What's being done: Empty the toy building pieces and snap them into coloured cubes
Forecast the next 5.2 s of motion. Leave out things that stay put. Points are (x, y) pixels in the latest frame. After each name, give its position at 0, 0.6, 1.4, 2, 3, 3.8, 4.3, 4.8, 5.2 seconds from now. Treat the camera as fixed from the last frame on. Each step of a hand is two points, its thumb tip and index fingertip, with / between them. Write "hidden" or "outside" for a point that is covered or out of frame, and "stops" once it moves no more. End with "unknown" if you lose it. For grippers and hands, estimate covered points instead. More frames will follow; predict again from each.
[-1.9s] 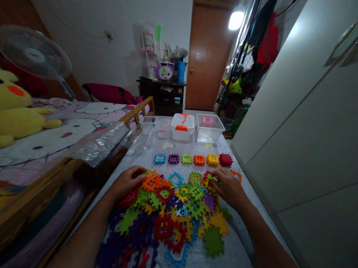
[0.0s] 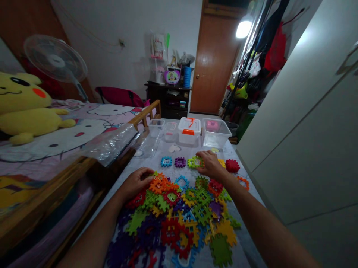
red frame tile: (172, 197) (172, 197) (172, 197) (172, 197) (172, 202) (215, 185) stops
right hand: (199, 169)/(196, 157) (194, 167)/(191, 155) (220, 191)/(214, 186) (220, 192)/(214, 177) (169, 213)/(171, 204) (218, 182)/(217, 181) (217, 194)/(212, 178) stops

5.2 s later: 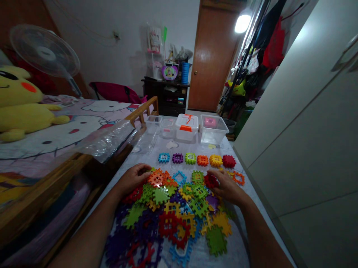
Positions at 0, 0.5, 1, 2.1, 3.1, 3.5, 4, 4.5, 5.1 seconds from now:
red frame tile: (211, 180) (232, 158) stops
red toothed tile: (210, 182) (231, 160) (230, 160) hidden hidden hidden hidden hidden hidden
orange frame tile: (238, 178) (238, 178) (238, 178) hidden (237, 177) (228, 178) stops
orange window tile: hidden (211, 182) (211, 182) (211, 182) (211, 182) (211, 182) (211, 182) (212, 181) (229, 177)
green toothed tile: (225, 178) (225, 178) (225, 178) (226, 184) (226, 193) stops
right hand: (214, 188)/(207, 173) (233, 164)/(229, 151) (234, 164)/(226, 151) (228, 185)/(225, 181) (238, 181)/(234, 175) (231, 175)/(226, 179) (228, 176)/(225, 173) (218, 189)/(209, 174) (231, 175)/(231, 176)

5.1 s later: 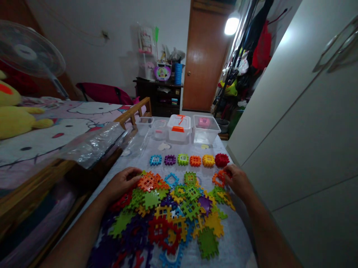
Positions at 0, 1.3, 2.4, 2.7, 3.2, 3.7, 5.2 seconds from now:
orange frame tile: (219, 180) (217, 179) (195, 160) (195, 161) hidden hidden hidden
orange window tile: (221, 176) (218, 177) (195, 158) stops
green lattice tile: (190, 179) (190, 179) (190, 179) (190, 179) (190, 178) (198, 172) (202, 176)
right hand: (223, 175)/(223, 175) (216, 181)/(217, 170) (195, 165)/(192, 152) (202, 165)/(199, 151) (198, 182)/(190, 179) (203, 173)/(200, 171) (202, 176)/(200, 174)

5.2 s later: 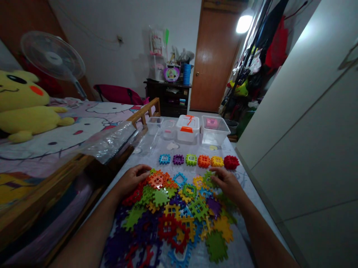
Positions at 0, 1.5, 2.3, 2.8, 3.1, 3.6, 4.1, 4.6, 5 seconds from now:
green lattice tile: (210, 177) (216, 179) (211, 179) (201, 180) (193, 186) (186, 183) (149, 160) stops
left hand: (151, 173)/(151, 171) (153, 174)/(152, 171) (155, 175)/(155, 172) (166, 177)/(167, 170) (192, 202)/(197, 178) (180, 193)/(186, 175) (147, 167)/(150, 156) (148, 167)/(150, 158) (149, 165)/(152, 157)
right hand: (211, 177)/(209, 175) (217, 185)/(214, 172) (210, 185)/(208, 173) (202, 188)/(200, 171) (196, 196)/(195, 176) (192, 195)/(194, 173) (205, 180)/(203, 170) (206, 180)/(203, 172) (209, 178)/(207, 170)

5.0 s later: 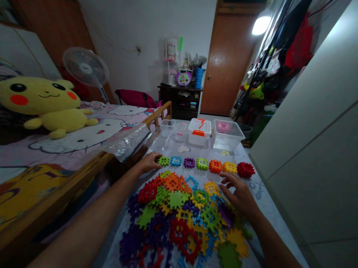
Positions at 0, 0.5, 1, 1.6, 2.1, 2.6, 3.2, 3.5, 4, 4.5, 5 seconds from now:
green toothed tile: hidden (240, 205) (241, 204) (227, 187) (222, 195) (223, 193) (224, 191) (226, 189) (225, 192) (212, 194) (204, 198)
green frame tile: (200, 197) (200, 197) (200, 197) (200, 197) (200, 197) (211, 188) (223, 189) (225, 187) (225, 190) (212, 191) (204, 195)
right hand: (222, 184)/(220, 176) (245, 177)/(244, 177) (244, 207)/(239, 199) (231, 186)/(234, 187) (216, 197)/(212, 190) (218, 185)/(213, 185) (226, 191)/(225, 184) (227, 195)/(226, 184) (227, 200)/(227, 189) (213, 202)/(211, 189) (203, 206)/(201, 187)

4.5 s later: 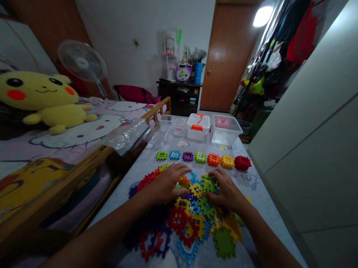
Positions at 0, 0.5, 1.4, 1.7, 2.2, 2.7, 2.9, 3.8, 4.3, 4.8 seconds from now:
green toothed tile: (209, 185) (201, 188) (199, 186) (163, 156) (161, 155) (162, 155) (161, 155) hidden hidden hidden
green frame tile: (209, 182) (201, 186) (199, 184) (162, 154) stops
orange lattice tile: hidden hidden hidden (179, 176) (179, 176) (179, 176) (179, 176) (179, 176) (179, 176) (195, 182)
orange grid tile: (171, 174) (171, 174) (171, 174) (171, 174) (171, 174) (171, 174) (171, 174) (178, 174) (183, 174) (184, 170)
left hand: (188, 191)/(192, 172) (198, 198)/(202, 179) (193, 193)/(196, 178) (163, 162)/(165, 153) (159, 159)/(162, 150) (160, 161)/(162, 148) (159, 157)/(159, 148) (173, 176)/(177, 168) (177, 173)/(181, 171) (178, 168)/(180, 165)
right hand: (210, 192)/(208, 180) (200, 196)/(198, 179) (203, 193)/(202, 173) (210, 183)/(209, 167) (211, 182)/(209, 169) (211, 181)/(209, 170) (211, 182)/(208, 175) (208, 186)/(205, 181) (202, 190)/(196, 180) (201, 186)/(199, 187)

